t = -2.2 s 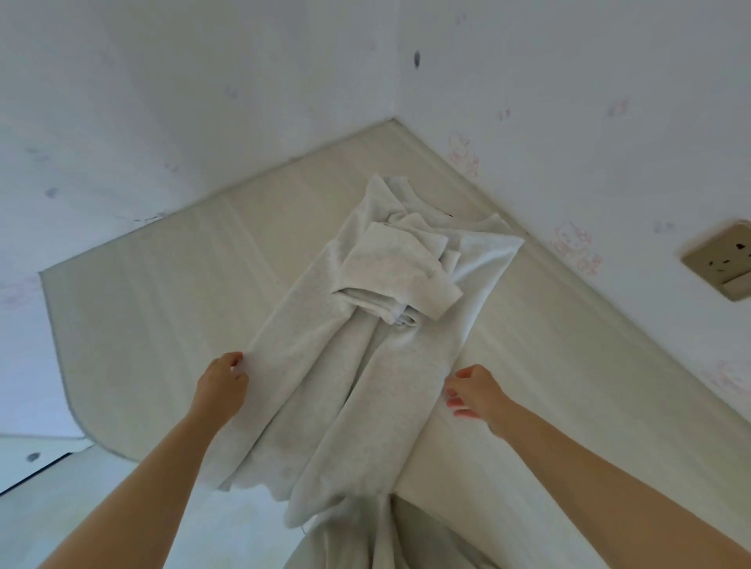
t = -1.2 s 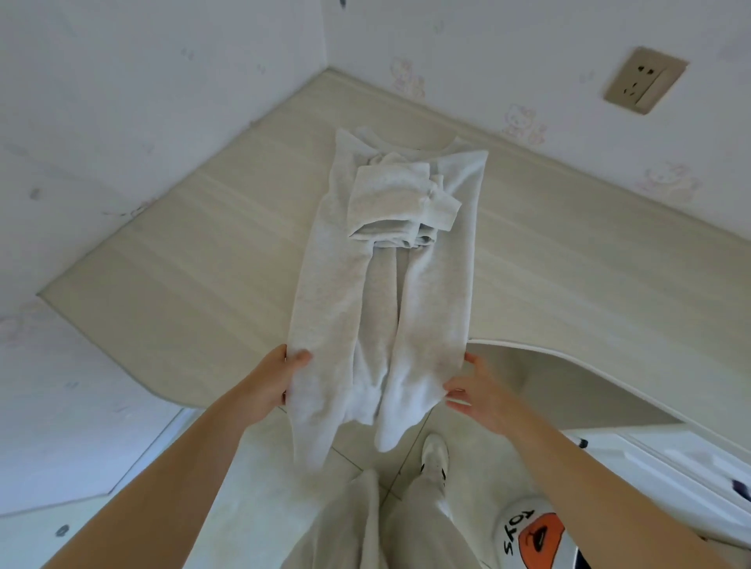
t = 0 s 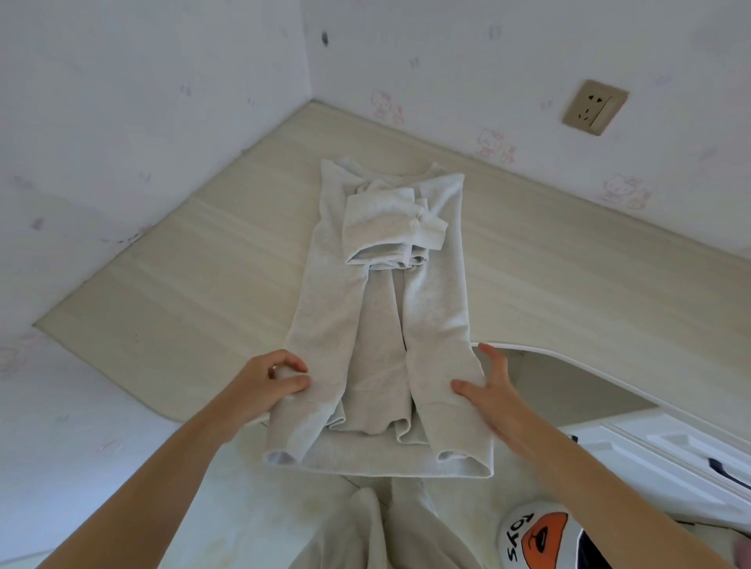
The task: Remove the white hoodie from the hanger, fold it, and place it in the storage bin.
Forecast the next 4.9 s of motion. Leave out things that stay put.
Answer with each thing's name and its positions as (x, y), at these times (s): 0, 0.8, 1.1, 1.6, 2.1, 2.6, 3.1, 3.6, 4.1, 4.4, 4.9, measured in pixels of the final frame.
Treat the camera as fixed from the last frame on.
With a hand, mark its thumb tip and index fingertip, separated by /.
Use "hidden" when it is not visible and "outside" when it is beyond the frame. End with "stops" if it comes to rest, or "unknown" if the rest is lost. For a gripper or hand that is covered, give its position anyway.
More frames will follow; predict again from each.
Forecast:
white sweatshirt: (381, 317) (389, 260) (387, 261) (388, 272) (394, 273) (407, 226) (396, 208) (387, 215) (386, 210) (390, 213) (389, 223)
left hand: (311, 380)/(309, 373) (310, 308)/(304, 318) (307, 317)/(304, 322) (306, 344)/(286, 338) (285, 308)/(295, 286) (325, 173)/(318, 178) (324, 159)/(317, 166) (319, 169)/(313, 177) (322, 192)/(311, 208) (331, 194)/(325, 206) (329, 196)/(307, 206)
right hand: (450, 378)/(471, 347) (469, 324)/(471, 336) (466, 335)/(467, 337) (489, 350)/(486, 350) (517, 322)/(510, 303) (504, 187)/(505, 186) (461, 158)/(462, 162) (444, 169)/(449, 178) (452, 187)/(468, 198) (447, 207)/(462, 224) (454, 214)/(452, 232)

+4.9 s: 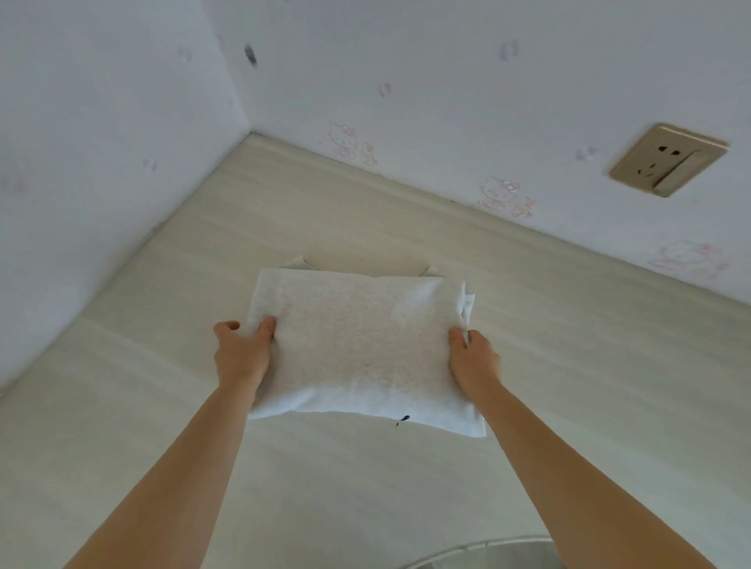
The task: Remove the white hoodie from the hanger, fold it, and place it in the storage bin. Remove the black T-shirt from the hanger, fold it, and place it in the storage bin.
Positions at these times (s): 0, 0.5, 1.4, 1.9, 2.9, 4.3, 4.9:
white sweatshirt: (364, 346) (420, 504) outside outside outside outside outside
left hand: (271, 317)/(243, 327) (308, 411)/(310, 407) outside outside outside outside unknown
right hand: (457, 326)/(455, 346) (561, 486)/(532, 507) outside outside outside outside unknown

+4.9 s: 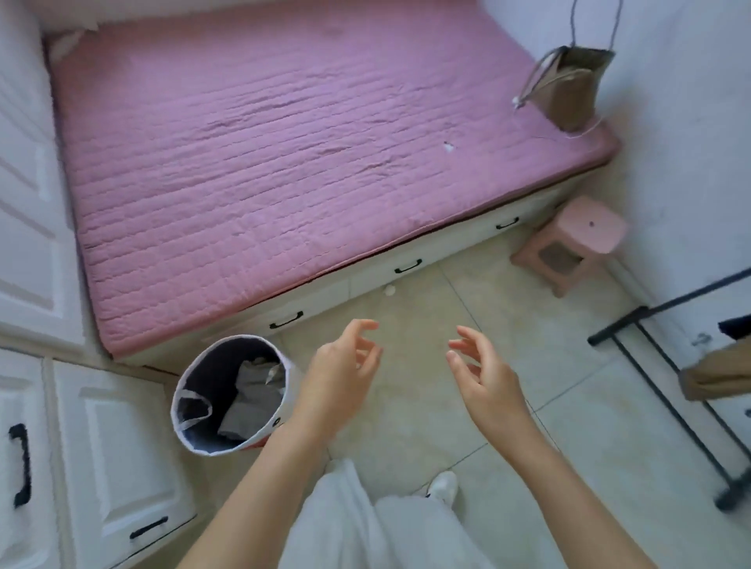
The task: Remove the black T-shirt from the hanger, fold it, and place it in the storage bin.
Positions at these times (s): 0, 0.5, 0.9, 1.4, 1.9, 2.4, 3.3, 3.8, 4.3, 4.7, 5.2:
left hand: (377, 345)/(378, 325) outside outside outside outside outside outside outside outside outside outside
right hand: (450, 352)/(455, 327) outside outside outside outside outside outside outside outside outside outside

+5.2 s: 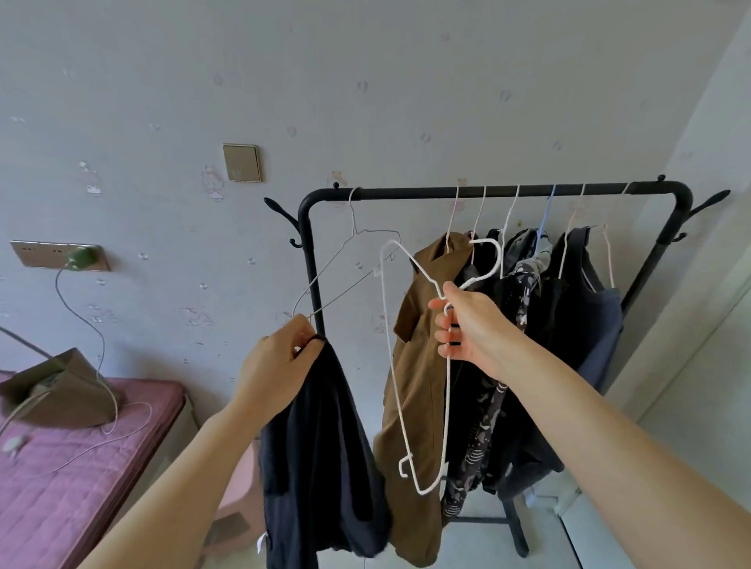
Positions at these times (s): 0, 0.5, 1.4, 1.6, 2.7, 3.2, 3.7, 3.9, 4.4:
black T-shirt: (317, 463) (281, 404) (269, 384) (257, 395) outside hidden hidden hidden hidden
white wire hanger: (419, 350) (411, 279) (404, 264) (398, 265) hidden hidden hidden hidden hidden
left hand: (318, 338)/(309, 347) (270, 293)/(266, 296) (241, 260)/(238, 268) (222, 259)/(219, 268) unknown
right hand: (444, 284)/(428, 306) (410, 222)/(406, 237) (395, 241)/(410, 221) (358, 287)/(365, 267) (163, 425)/(172, 458) unknown

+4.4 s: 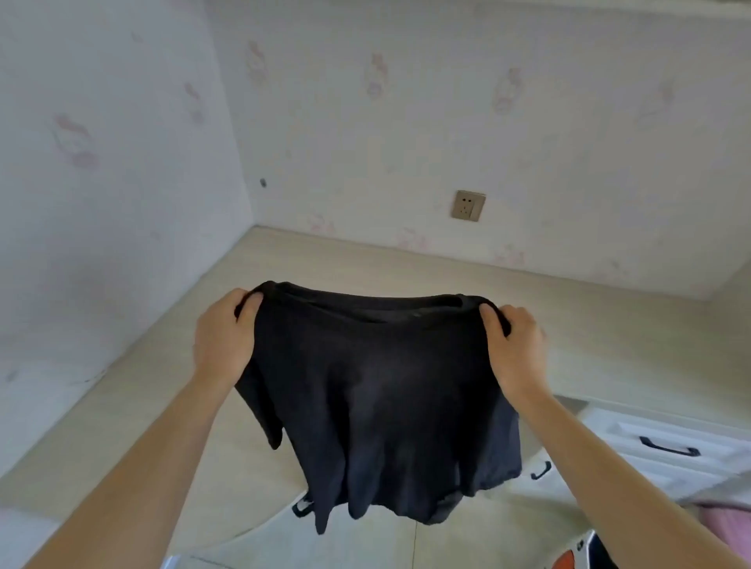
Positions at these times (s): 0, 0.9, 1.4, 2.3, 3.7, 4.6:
black T-shirt: (381, 399) (324, 292) (310, 306) (335, 318) (316, 323) (310, 320)
left hand: (254, 292)/(257, 317) (255, 227)/(240, 237) (263, 250)/(258, 239) (404, 299)/(380, 289) (358, 313)/(354, 318) (336, 273)/(337, 274)
right hand: (490, 306)/(497, 339) (363, 215)/(377, 225) (353, 238)/(353, 237) (407, 256)/(418, 263) (330, 243)/(328, 249) (323, 251)/(326, 254)

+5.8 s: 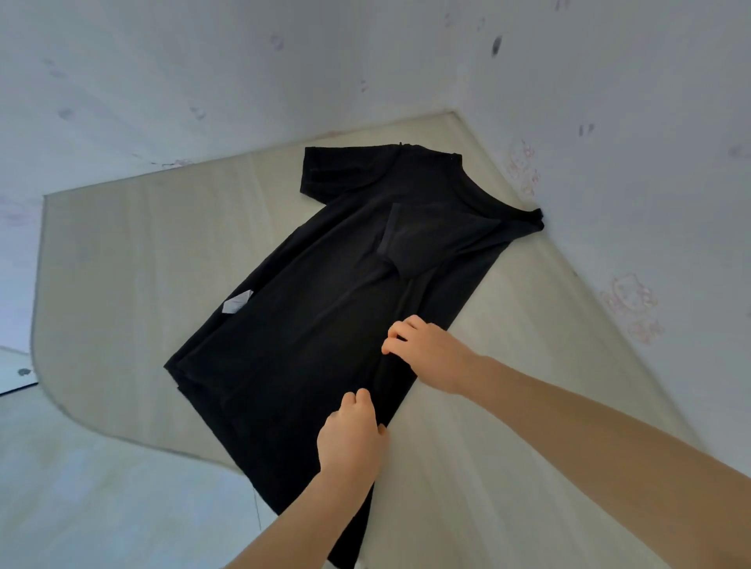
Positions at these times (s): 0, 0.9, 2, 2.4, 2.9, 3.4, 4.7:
black T-shirt: (346, 311) (338, 305) (352, 284) (358, 279) (351, 295) (341, 312) (368, 306)
left hand: (379, 416)/(370, 408) (267, 421)/(269, 426) (309, 217)/(303, 210) (323, 209)/(322, 210) (356, 269)/(361, 240) (247, 310)/(247, 292) (367, 238)/(363, 241)
right hand: (415, 357)/(382, 343) (357, 313)/(358, 314) (398, 169)/(399, 150) (414, 150)/(417, 153) (476, 202)/(467, 184) (366, 251)/(345, 241) (430, 185)/(430, 185)

